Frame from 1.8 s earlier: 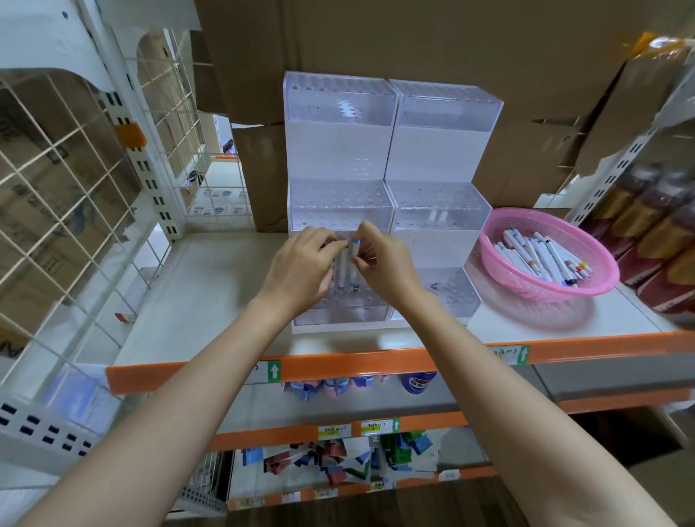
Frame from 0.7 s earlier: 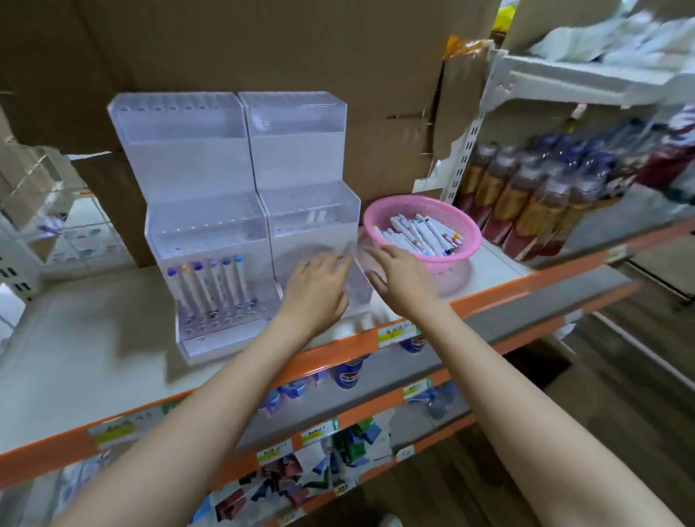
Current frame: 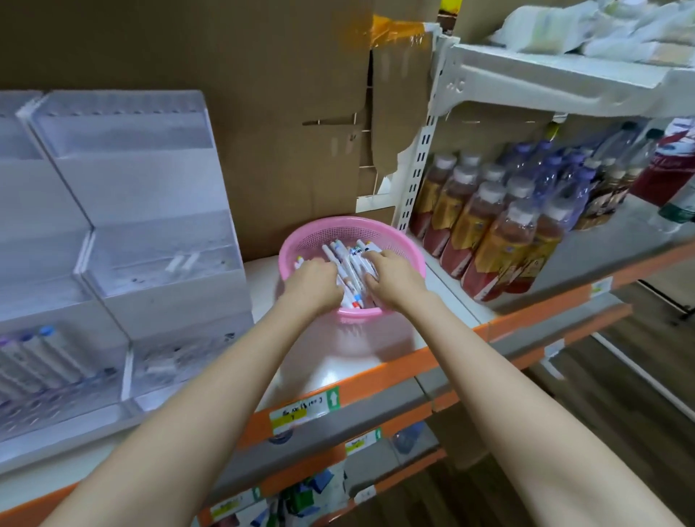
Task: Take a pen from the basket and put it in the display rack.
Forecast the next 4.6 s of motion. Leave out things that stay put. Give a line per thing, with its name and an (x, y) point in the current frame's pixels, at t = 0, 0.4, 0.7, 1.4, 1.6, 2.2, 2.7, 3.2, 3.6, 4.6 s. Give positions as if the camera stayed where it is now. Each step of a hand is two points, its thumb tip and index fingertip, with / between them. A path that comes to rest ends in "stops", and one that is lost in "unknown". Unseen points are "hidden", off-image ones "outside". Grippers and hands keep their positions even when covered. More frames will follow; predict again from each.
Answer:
white pen with bright pink cap: hidden hidden hidden hidden (334, 257) (323, 235) (255, 261) (72, 308) (47, 311) (74, 327)
white pen with pale cap: hidden hidden hidden hidden (353, 259) (347, 238) (279, 261) (129, 301) (70, 305) (88, 313)
left hand: (331, 280)/(329, 276) (323, 273)/(324, 267) (343, 279)/(324, 260) (336, 291)/(333, 277) (338, 286)/(331, 274) (331, 248)/(317, 207) (256, 266)/(242, 216) (63, 312)/(27, 266) (31, 311)/outside (49, 317)/(28, 306)
right hand: (367, 271)/(364, 256) (358, 267)/(364, 265) (353, 265)/(365, 270) (354, 274)/(358, 271) (360, 275)/(359, 268) (347, 250)/(346, 241) (283, 273)/(272, 221) (130, 321)/(119, 270) (61, 317)/(62, 269) (77, 316)/(76, 284)

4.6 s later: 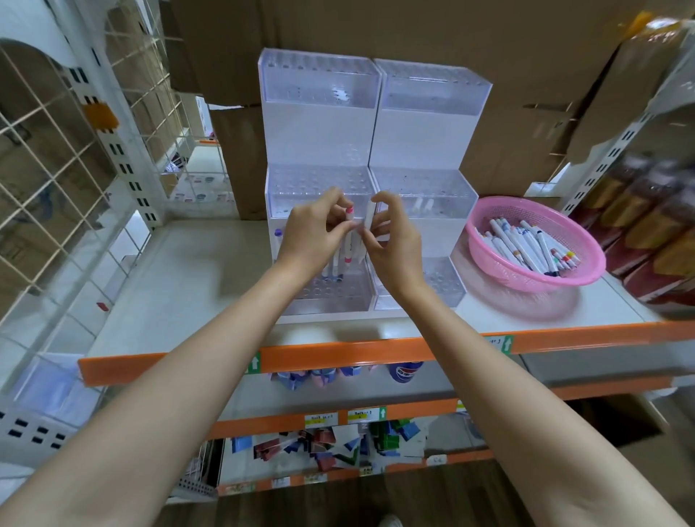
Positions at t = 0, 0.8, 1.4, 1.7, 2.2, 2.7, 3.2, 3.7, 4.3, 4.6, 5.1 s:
white pen with bright pink cap: (349, 235) (348, 252) stops
white pen with pale cap: (367, 226) (366, 233) (366, 233) (367, 232) (359, 245) (359, 252) stops
left hand: (356, 221)/(345, 211) (354, 233)/(345, 230) (346, 231)/(342, 235) (332, 239)/(343, 231) (318, 248)/(334, 234) (309, 255)/(325, 236) (348, 278)/(337, 233) (452, 290)/(443, 254) (537, 251)/(521, 238) (514, 251)/(498, 237) (514, 237)/(506, 250)
right hand: (360, 227)/(371, 203) (361, 230)/(370, 208) (364, 233)/(371, 209) (365, 234)/(372, 211) (359, 244)/(363, 226) (360, 240)/(362, 233) (372, 260)/(377, 229) (468, 269)/(475, 242) (544, 247)/(548, 230) (522, 247)/(529, 246) (523, 243)/(532, 247)

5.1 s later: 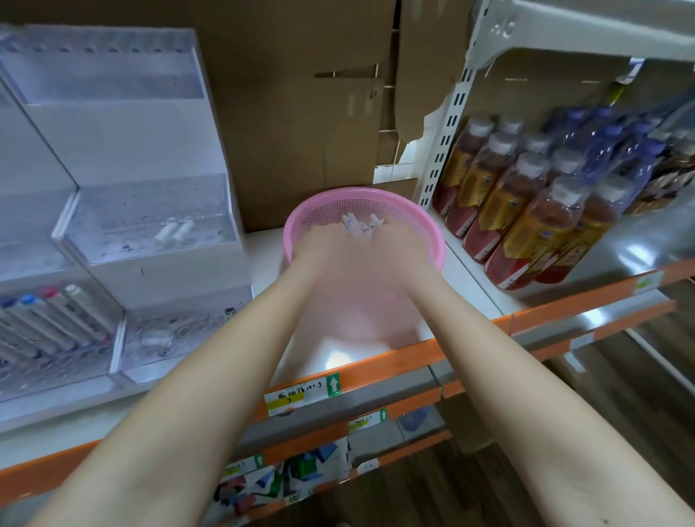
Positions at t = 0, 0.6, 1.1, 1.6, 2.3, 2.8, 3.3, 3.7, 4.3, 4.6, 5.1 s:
white pen with gray cap: hidden (347, 238) (343, 225) (317, 195) (62, 266) outside outside outside outside outside outside
white pen with white cap: hidden hidden (371, 226) (335, 196) (147, 248) outside outside outside outside outside outside
left hand: (346, 240)/(342, 256) (348, 267)/(344, 262) (342, 243)/(340, 208) (319, 212)/(320, 159) (75, 281)/(44, 224) outside outside outside outside outside outside
right hand: (361, 245)/(376, 246) (369, 238)/(384, 253) (373, 231)/(378, 235) (340, 213)/(335, 170) (144, 259)/(128, 210) outside outside outside outside outside outside

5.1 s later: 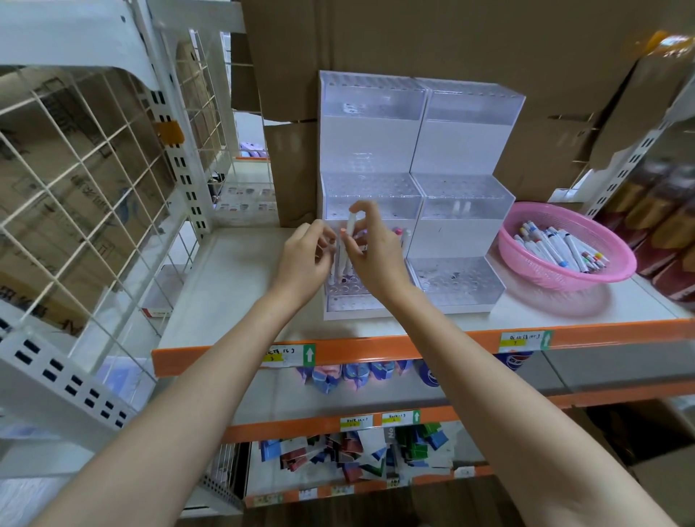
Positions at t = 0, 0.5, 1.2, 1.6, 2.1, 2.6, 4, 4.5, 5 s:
white pen with white cap: (349, 236) (343, 252) (343, 265) (341, 266) (343, 264) (344, 262) hidden hidden hidden
white pen with light pink cap: hidden hidden hidden hidden hidden hidden (539, 248) (535, 241) (547, 227)
left hand: (329, 248)/(332, 243) (331, 248)/(327, 232) (323, 269)/(330, 236) (323, 268)/(328, 235) (386, 256)/(389, 230) (502, 283)/(507, 252) (539, 249)/(545, 239) (535, 254)/(533, 230) (547, 235)/(542, 239)
right hand: (344, 234)/(351, 213) (344, 235)/(347, 221) (344, 240)/(348, 238) (343, 241)/(349, 237) (411, 248)/(413, 228) (524, 272)/(531, 243) (549, 246)/(573, 247) (558, 252)/(579, 245) (566, 242)/(562, 242)

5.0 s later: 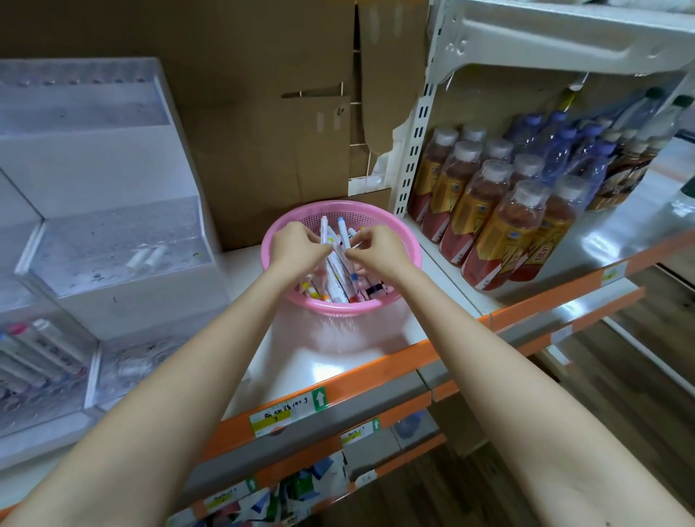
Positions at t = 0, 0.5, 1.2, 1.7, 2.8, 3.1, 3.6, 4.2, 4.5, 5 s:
white pen with light pink cap: (324, 239) (302, 230) (42, 308) outside outside outside outside outside outside outside
white pen with blue cap: (345, 239) (325, 228) (102, 304) outside outside outside outside outside outside outside
left hand: (325, 249)/(322, 255) (306, 241)/(303, 192) (34, 328)/outside outside outside outside outside outside outside outside
right hand: (349, 253)/(348, 252) (321, 240)/(320, 188) (97, 320)/(77, 262) outside outside outside outside outside outside outside

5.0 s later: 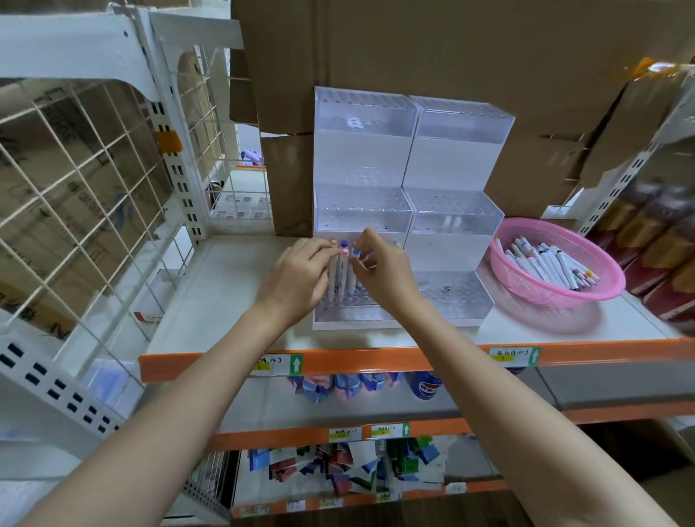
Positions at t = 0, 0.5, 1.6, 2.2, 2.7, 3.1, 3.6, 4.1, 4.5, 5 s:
white pen with yellow cap: hidden hidden hidden hidden (508, 242) (521, 239) (550, 242) (544, 227) (486, 238) (382, 236)
white pen with black cap: hidden hidden hidden hidden hidden (562, 262) (567, 246) (563, 232) (505, 242) (404, 249)
left hand: (320, 270)/(334, 249) (314, 277)/(332, 252) (504, 296)/(509, 271) (541, 261)/(526, 244) (511, 257)/(507, 253) (518, 251)/(519, 238) (551, 242)/(558, 214) (547, 229)/(559, 197) (494, 238)/(500, 206) (392, 235)/(392, 202)
right hand: (354, 257)/(361, 252) (355, 255)/(362, 253) (526, 279)/(528, 255) (550, 268)/(556, 244) (560, 264)/(564, 261) (566, 275)/(560, 269) (568, 253)/(564, 219) (564, 240)/(571, 200) (504, 247)/(513, 209) (402, 249)/(404, 215)

